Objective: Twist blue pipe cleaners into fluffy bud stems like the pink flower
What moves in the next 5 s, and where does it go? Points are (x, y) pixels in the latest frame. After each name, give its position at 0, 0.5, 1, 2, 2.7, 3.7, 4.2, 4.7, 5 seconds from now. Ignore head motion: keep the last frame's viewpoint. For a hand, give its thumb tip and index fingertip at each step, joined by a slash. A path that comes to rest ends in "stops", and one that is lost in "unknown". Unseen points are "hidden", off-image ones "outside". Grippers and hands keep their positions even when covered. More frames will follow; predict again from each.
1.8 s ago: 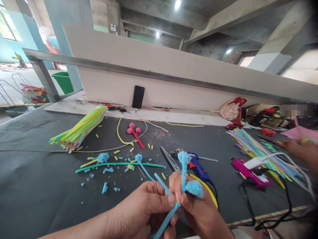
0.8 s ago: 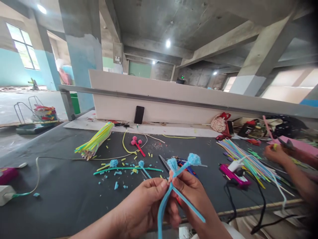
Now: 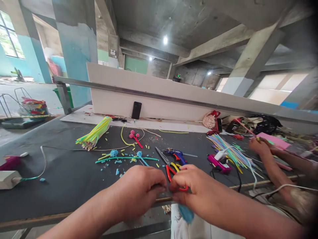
blue two-bud pipe cleaner stem: (184, 210) (162, 196) (152, 192) (150, 190) (144, 225) (138, 208) (141, 204) (148, 190) (154, 158)
left hand: (160, 187)/(166, 196) (158, 199)/(162, 188) (153, 189)/(157, 187) (145, 204)/(149, 209) (143, 221)/(145, 222) (144, 210)/(136, 220) (141, 206)/(142, 203) (151, 184)/(147, 189) (157, 153)/(153, 154)
right hand: (173, 195)/(173, 201) (162, 204)/(168, 204) (154, 202)/(160, 206) (164, 199)/(166, 208) (153, 216)/(153, 234) (151, 207)/(149, 220) (143, 210)/(146, 219) (147, 192)/(152, 198) (155, 158)/(154, 159)

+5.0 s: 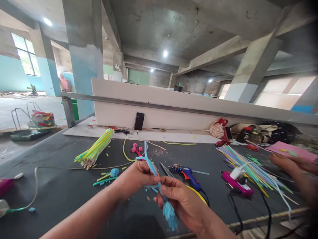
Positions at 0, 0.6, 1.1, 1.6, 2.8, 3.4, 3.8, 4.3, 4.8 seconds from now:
blue two-bud pipe cleaner stem: (159, 186) (158, 176) (161, 186) (160, 183) (160, 188) (158, 184) (163, 186) (162, 187) (164, 188)
left hand: (163, 181)/(158, 181) (160, 180)/(160, 177) (159, 185)/(162, 190) (158, 187)/(159, 187) (162, 184)/(161, 187) (161, 188)/(160, 194) (162, 190)/(160, 195) (159, 187)/(159, 192) (160, 194)/(159, 199)
right hand: (161, 185)/(159, 186) (159, 178)/(160, 184) (163, 187)/(163, 198) (164, 185)/(166, 195) (161, 191)/(162, 196) (161, 194)/(162, 201) (165, 187)/(166, 196) (165, 189)/(167, 199) (164, 195)/(168, 206)

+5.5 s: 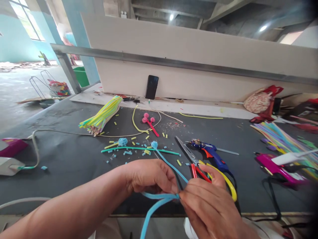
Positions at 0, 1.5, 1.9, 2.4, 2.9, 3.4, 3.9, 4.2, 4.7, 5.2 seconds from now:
blue two-bud pipe cleaner stem: (171, 197) (184, 184) (179, 172) (188, 172) (187, 159) (192, 174) (189, 166) (190, 157) (194, 163) (197, 169)
left hand: (176, 193)/(174, 194) (176, 176)/(185, 173) (177, 175)/(174, 180) (180, 166)/(173, 172) (185, 158)/(177, 165) (192, 176)/(184, 180) (179, 158)/(178, 158) (183, 166)/(182, 172) (194, 169)/(182, 176) (200, 175)/(187, 179)
right hand: (188, 196)/(181, 201) (184, 173)/(186, 180) (182, 180)/(181, 185) (233, 183)/(229, 163) (193, 159)/(190, 160) (197, 166)/(194, 172) (193, 159)/(194, 164) (187, 158)/(188, 163) (201, 160)/(196, 162) (199, 159)/(197, 167)

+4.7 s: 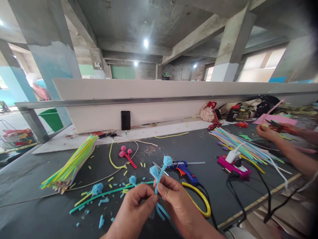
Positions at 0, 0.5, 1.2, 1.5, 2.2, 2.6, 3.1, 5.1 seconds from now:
blue two-bud pipe cleaner stem: (157, 189) (160, 194) (157, 199) (157, 200) (152, 199) (150, 198) (154, 195) hidden
pink pipe cleaner flower: (127, 156) (127, 156) (127, 156) (127, 156) (127, 156) (127, 156) (127, 156) (129, 150)
left hand: (158, 195)/(151, 207) (160, 200)/(157, 207) (156, 189)/(154, 180) (158, 188)/(155, 193) (152, 186)/(149, 183) (148, 189)/(145, 185) (154, 189)/(150, 186) (132, 141)/(131, 141)
right hand: (158, 185)/(157, 188) (158, 184)/(160, 192) (153, 185)/(154, 192) (154, 184)/(158, 192) (150, 193)/(150, 197) (150, 203)/(149, 202) (153, 185)/(153, 187) unknown

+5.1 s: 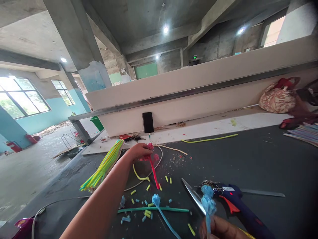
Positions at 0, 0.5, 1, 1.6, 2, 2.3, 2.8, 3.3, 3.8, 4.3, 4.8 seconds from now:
blue two-bud pipe cleaner stem: hidden outside outside outside (158, 234) (124, 190) (146, 212) (155, 220) (162, 229) (165, 225) (163, 226)
blue single-bud pipe cleaner stem: (165, 220) (165, 220) (165, 220) (165, 220) (165, 220) (162, 228) (172, 223) outside outside outside outside
pink pipe cleaner flower: (152, 161) (152, 171) stops
left hand: (154, 151)/(153, 150) outside outside outside outside/(156, 236) (126, 193)/(124, 194) (149, 216)/(148, 209) (160, 234)/(157, 226) outside/(161, 237) outside/(161, 234) outside/(163, 234)

